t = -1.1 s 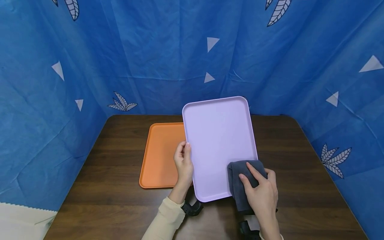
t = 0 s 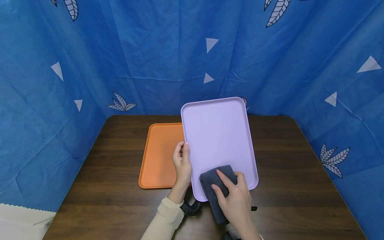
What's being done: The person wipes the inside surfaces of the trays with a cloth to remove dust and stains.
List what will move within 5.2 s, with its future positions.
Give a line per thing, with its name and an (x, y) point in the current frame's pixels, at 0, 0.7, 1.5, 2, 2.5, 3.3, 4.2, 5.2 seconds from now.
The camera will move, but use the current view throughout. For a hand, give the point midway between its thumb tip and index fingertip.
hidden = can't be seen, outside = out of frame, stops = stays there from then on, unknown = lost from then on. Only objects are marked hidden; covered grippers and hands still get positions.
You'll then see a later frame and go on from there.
dark gray cloth: (221, 191) (215, 194) (230, 191) (247, 189) (242, 190) (215, 201) (219, 200) (253, 191)
right hand: (215, 181) (207, 184) (226, 179) (244, 174) (239, 176) (207, 189) (211, 189) (250, 179)

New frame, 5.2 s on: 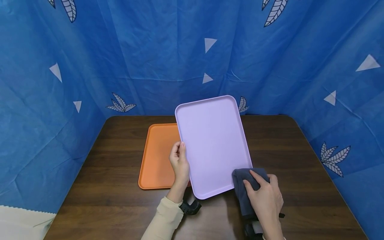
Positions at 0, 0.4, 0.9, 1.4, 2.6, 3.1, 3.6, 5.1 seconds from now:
purple tray: (214, 146) (214, 147) (217, 150) (232, 149) (231, 154) stops
dark gray cloth: (253, 191) (262, 188) (291, 178) (290, 179) (281, 185) (281, 186) (278, 185) (261, 182)
left hand: (184, 143) (184, 144) (189, 144) (206, 138) (207, 144) (189, 142) (142, 142) (141, 155)
right hand: (249, 178) (262, 175) (295, 166) (295, 168) (286, 173) (284, 173) (281, 171) (262, 168)

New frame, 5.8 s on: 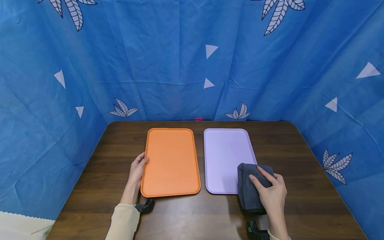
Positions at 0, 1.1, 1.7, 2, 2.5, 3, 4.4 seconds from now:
orange tray: (171, 161) (168, 149) (188, 144) (196, 148) (196, 149) stops
dark gray cloth: (256, 187) (254, 183) (243, 147) (234, 135) (222, 126) (214, 126) (191, 128)
left hand: (145, 155) (140, 147) (155, 141) (163, 146) (164, 148) stops
right hand: (257, 174) (255, 168) (244, 131) (234, 118) (221, 107) (213, 107) (187, 111)

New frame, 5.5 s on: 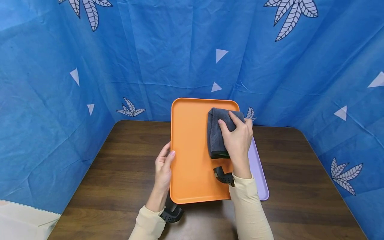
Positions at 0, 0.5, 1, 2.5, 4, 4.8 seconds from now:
dark gray cloth: (226, 133) (220, 134) (204, 136) (207, 140) (215, 142) (192, 147)
right hand: (225, 115) (220, 115) (202, 118) (205, 123) (214, 125) (188, 131)

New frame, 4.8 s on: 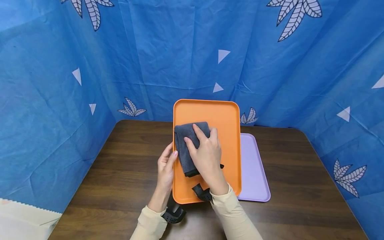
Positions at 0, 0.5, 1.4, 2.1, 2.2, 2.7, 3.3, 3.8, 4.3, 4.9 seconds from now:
orange tray: (207, 150) (207, 150) (202, 148) (200, 147) (200, 147) (201, 148) (203, 149) (203, 149) (203, 149) (199, 147)
dark gray cloth: (194, 148) (194, 147) (211, 149) (220, 149) (220, 149) (212, 150) (197, 153) (191, 155) (192, 155) (210, 155)
left hand: (176, 146) (176, 146) (170, 144) (169, 145) (169, 144) (170, 144) (172, 144) (172, 146) (172, 144) (169, 144)
right hand: (189, 131) (189, 132) (208, 132) (219, 132) (219, 132) (211, 133) (193, 136) (185, 140) (187, 140) (207, 138)

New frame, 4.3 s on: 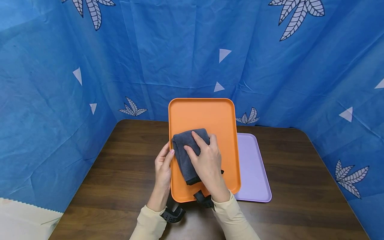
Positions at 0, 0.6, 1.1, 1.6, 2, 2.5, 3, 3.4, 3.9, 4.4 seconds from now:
dark gray cloth: (193, 155) (211, 155) (220, 154) (218, 154) (206, 157) (193, 160) (190, 161) (193, 162) (207, 162) (222, 162)
right hand: (188, 140) (208, 139) (219, 138) (217, 138) (203, 140) (188, 144) (184, 146) (187, 147) (203, 147) (220, 147)

